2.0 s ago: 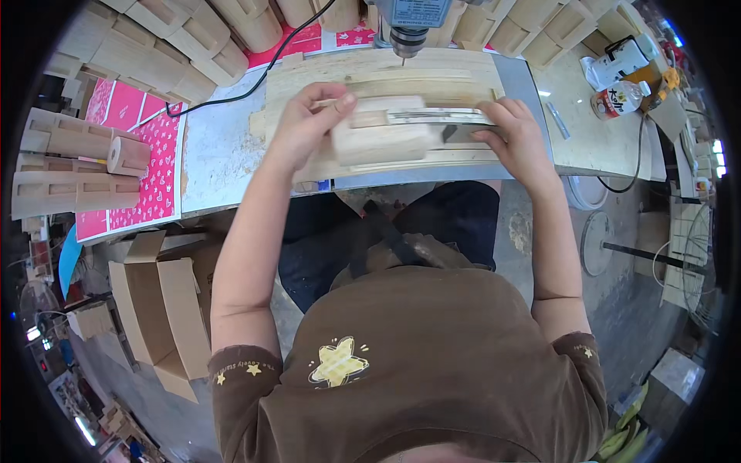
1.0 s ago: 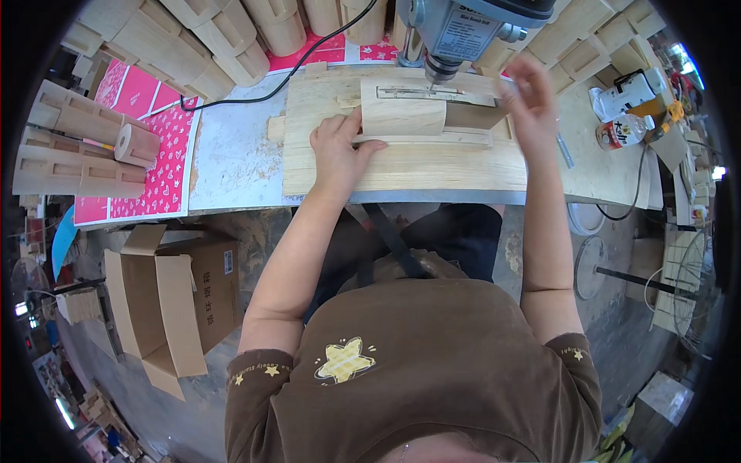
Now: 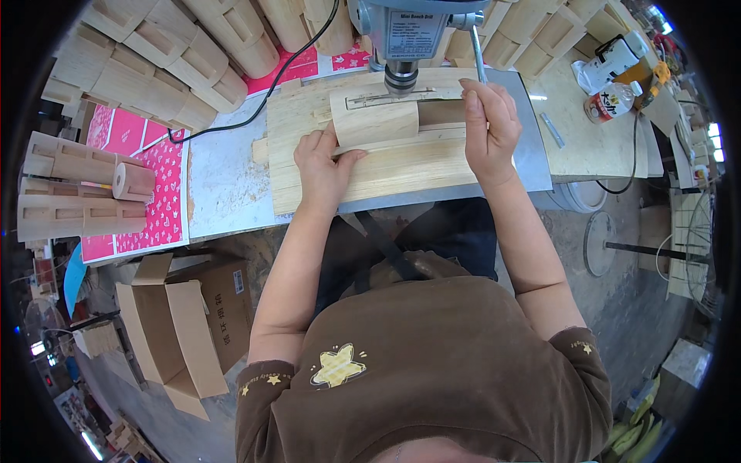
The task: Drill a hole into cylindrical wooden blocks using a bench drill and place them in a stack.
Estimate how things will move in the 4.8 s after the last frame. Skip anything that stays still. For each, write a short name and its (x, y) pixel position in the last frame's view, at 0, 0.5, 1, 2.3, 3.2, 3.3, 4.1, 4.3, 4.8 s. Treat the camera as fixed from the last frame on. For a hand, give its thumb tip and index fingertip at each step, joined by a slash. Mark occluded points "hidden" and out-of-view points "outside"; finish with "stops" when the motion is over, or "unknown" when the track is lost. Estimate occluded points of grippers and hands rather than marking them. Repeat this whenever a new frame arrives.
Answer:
cylindrical wooden block: (374, 118) (406, 115) (403, 114) (342, 146) (399, 136) (399, 133) (377, 118) stops
wooden drilling jig: (441, 115) (472, 114) (464, 113) (440, 134) (457, 133) (458, 128) (448, 114) stops
drill feed lever with red knob: (477, 53) (479, 51) (481, 49) outside hidden hidden hidden hidden (481, 55)
left hand: (362, 156)/(340, 120) (388, 152)/(368, 117) (387, 151)/(367, 117) (325, 175)/(311, 167) (378, 156)/(359, 141) (393, 175)/(361, 137) (363, 157)/(343, 123) stops
right hand: (466, 94)/(464, 87) outside (488, 91)/(482, 85) (461, 130)/(466, 113) (463, 135)/(465, 112) (462, 129)/(462, 103) unknown

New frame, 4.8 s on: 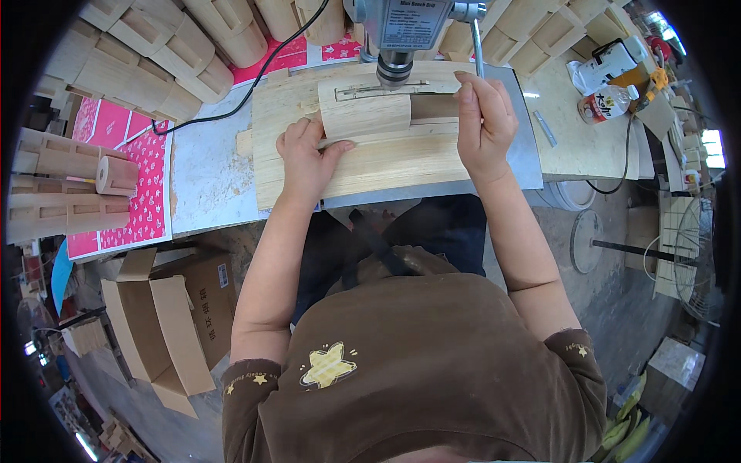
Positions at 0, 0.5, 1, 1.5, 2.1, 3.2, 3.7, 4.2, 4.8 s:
cylindrical wooden block: (365, 108) (404, 102) (390, 105) (362, 114) (367, 122) (378, 144) (370, 106) (367, 108) (365, 109)
wooden drilling jig: (435, 108) (471, 107) (454, 106) (409, 116) (427, 121) (438, 141) (429, 103) (438, 107) (436, 107)
drill feed lever with red knob: (477, 49) (478, 47) (478, 45) outside outside hidden hidden hidden (485, 49)
left hand: (351, 148)/(330, 111) (381, 142)/(360, 102) (375, 144)/(355, 104) (358, 146)/(343, 126) (353, 148)/(338, 134) (351, 162)/(335, 151) (359, 147)/(326, 108) (354, 148)/(325, 110) (350, 147)/(322, 111)
right hand: (458, 88)/(456, 81) outside (480, 83)/(471, 74) outside (429, 121)/(443, 100) (438, 144)/(441, 117) (427, 106)/(427, 73) outside (470, 89)/(466, 83)

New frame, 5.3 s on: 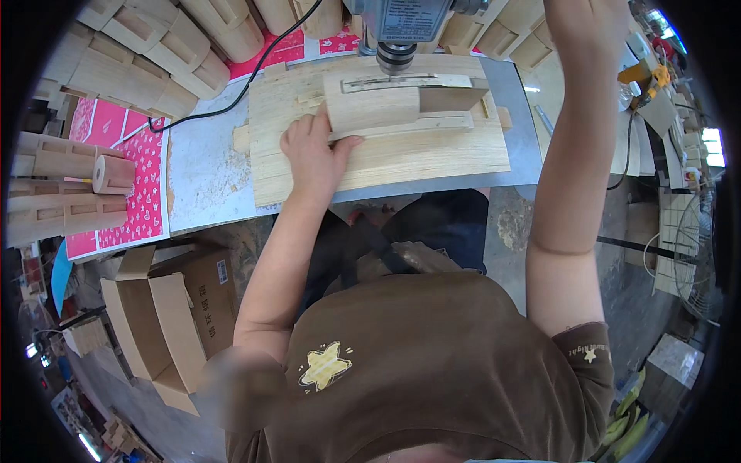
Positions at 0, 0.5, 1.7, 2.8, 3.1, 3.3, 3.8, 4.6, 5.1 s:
cylindrical wooden block: (372, 101) (396, 98) (398, 96) (166, 182) (124, 175) (96, 165) (87, 162) (87, 169) (87, 169)
wooden drilling jig: (445, 101) (466, 102) (467, 101) (401, 167) (401, 165) (401, 160) (401, 167) stops
left hand: (360, 141)/(330, 102) (384, 137)/(357, 96) (379, 131)/(360, 103) (180, 185)/(146, 200) (133, 178)/(117, 193) (96, 158)/(89, 181) (95, 149)/(79, 186) unknown
right hand: outside (541, 24)/(531, 26) (482, 29)/(473, 17) (457, 155)/(458, 135) (456, 156)/(456, 137) (457, 156)/(459, 136) (455, 165)/(457, 149) (439, 170)/(442, 149) (439, 170)/(443, 147)

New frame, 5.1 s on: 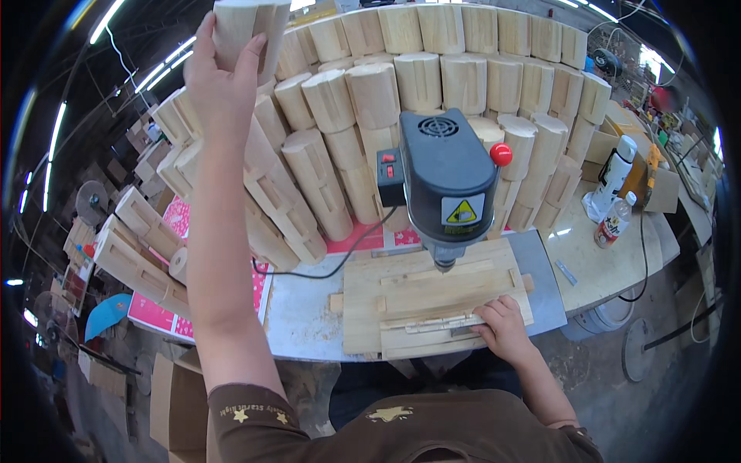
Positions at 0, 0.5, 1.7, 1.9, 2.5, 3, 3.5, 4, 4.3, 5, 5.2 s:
cylindrical wooden block: (249, 35) (371, 331) (445, 297) (448, 276) (431, 280) (418, 281) (406, 286) (439, 281) (444, 278) (412, 283) (416, 279)
wooden drilling jig: (447, 332) (462, 314) (487, 298) (481, 275) (479, 278) (474, 274) (450, 282) (490, 274) (492, 273) (470, 277) (464, 278)
drill feed lever with red knob: (499, 162) hidden hidden hidden hidden hidden (481, 240) (490, 226) (496, 216) (445, 203) (442, 176)
left hand: (257, 43)/(215, 22) (379, 329)/(376, 303) (433, 333)/(411, 309) (437, 313)/(412, 285) (414, 316)/(398, 285) (411, 312)/(398, 294) (407, 312)/(396, 297) (432, 308)/(418, 288) (431, 310)/(415, 282) (422, 308)/(413, 291) (419, 306)/(412, 287)
right hand: (476, 330)/(477, 313) (482, 309)/(482, 293) (489, 295)/(490, 279) (487, 273)/(486, 258) (502, 179)/(503, 157) (503, 241)/(505, 238) (483, 270)/(484, 266) (487, 136)/(492, 144) (504, 223)/(505, 227) (479, 203)/(490, 214) (470, 133)/(476, 138)

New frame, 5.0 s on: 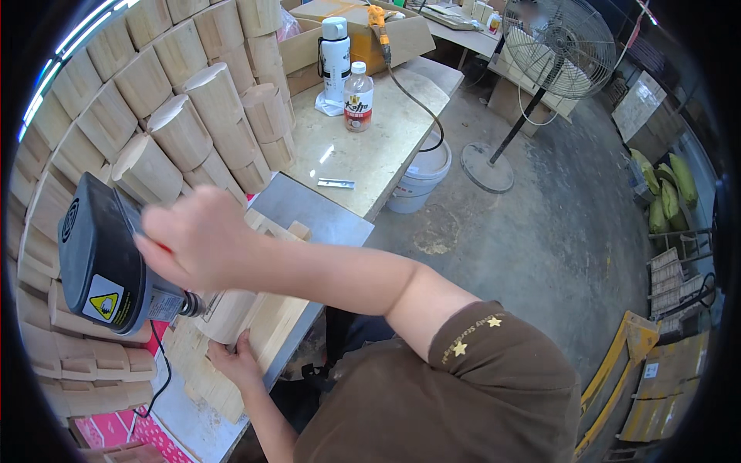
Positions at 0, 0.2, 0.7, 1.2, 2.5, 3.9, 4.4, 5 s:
cylindrical wooden block: (227, 313) (227, 305) (226, 321) (214, 385) (230, 303) (199, 423) (228, 371) (243, 335)
wooden drilling jig: (255, 269) (253, 273) (254, 284) (258, 305) (254, 272) (275, 305) (262, 312) (264, 300)
drill feed lever with red knob: (160, 247) (150, 217) (154, 197) hidden hidden hidden hidden hidden
left hand: (245, 331)/(225, 325) (243, 331)/(223, 322) (236, 341)/(219, 337) (199, 394)/(211, 403) (249, 333)/(216, 327) (227, 442)/(202, 439) (243, 393)/(227, 387) (263, 368)/(240, 360)
right hand: (152, 241)/(170, 238) (114, 177)/(127, 170) (260, 280)/(251, 262) (265, 285)/(251, 273) (256, 269)/(241, 254) (287, 276)/(272, 262) (270, 290)/(255, 274) (268, 294)/(248, 283)

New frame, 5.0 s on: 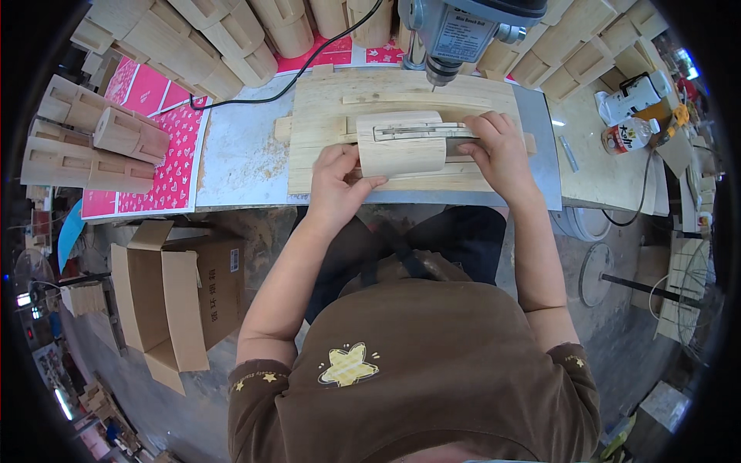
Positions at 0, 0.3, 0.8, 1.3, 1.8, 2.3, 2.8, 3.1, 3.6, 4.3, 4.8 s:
cylindrical wooden block: (401, 145) (416, 143) (417, 112) (412, 112) (416, 116) (413, 111) (442, 116) (431, 114) (433, 114) (419, 116) (293, 137)
wooden drilling jig: (460, 147) (471, 146) (472, 116) (477, 118) (481, 125) (474, 120) (502, 127) (494, 121) (481, 120) (478, 126) (454, 138)
drill feed lever with red knob: hidden hidden hidden hidden (556, 52) (520, 70) (536, 50) (550, 34) (524, 68) outside outside
left hand: (378, 185)/(370, 157) (398, 187)/(379, 144) (395, 149)/(376, 113) (387, 146)/(374, 111) (390, 151)/(376, 118) (389, 147)/(377, 113) (412, 151)/(398, 117) (407, 148)/(394, 113) (408, 147)/(396, 114) (400, 145)/(393, 123) (274, 148)/(271, 156)
right hand: (466, 148)/(468, 121) (477, 145)/(480, 120) (474, 121)/(478, 95) (584, 1)/outside (575, 57)/(574, 73) (503, 108)/(499, 99) outside (563, 27)/(552, 31) (502, 106)/(499, 100) (496, 60)/(500, 48) (480, 134)/(491, 115)

